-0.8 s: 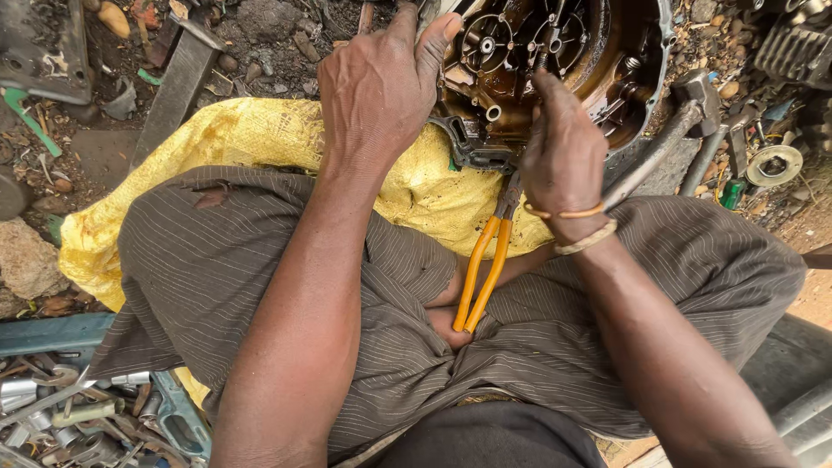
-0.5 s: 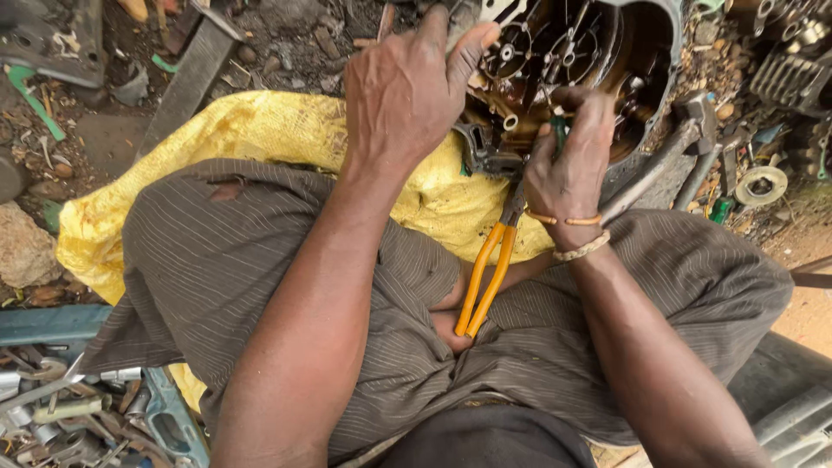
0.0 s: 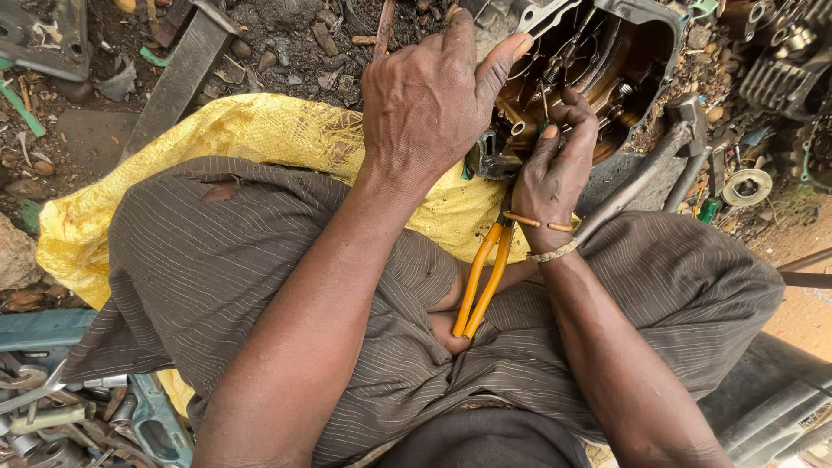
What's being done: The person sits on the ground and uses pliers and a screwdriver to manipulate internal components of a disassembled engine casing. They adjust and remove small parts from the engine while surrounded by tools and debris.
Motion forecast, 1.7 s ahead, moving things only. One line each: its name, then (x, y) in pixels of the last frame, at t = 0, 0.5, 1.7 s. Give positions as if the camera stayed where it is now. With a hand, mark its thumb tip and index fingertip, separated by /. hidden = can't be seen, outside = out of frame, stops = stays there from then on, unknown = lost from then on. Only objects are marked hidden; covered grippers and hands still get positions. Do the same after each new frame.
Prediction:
oily metal engine casing: (572, 75) (569, 73) (536, 67)
green-handled screwdriver: (546, 126) (556, 123) (617, 63)
left hand: (517, 48)/(459, 14) (505, 39)/(453, 28) (457, 27)/(402, 17)
right hand: (551, 125)/(558, 110) (540, 119)/(572, 82) (607, 57)/(647, 44)

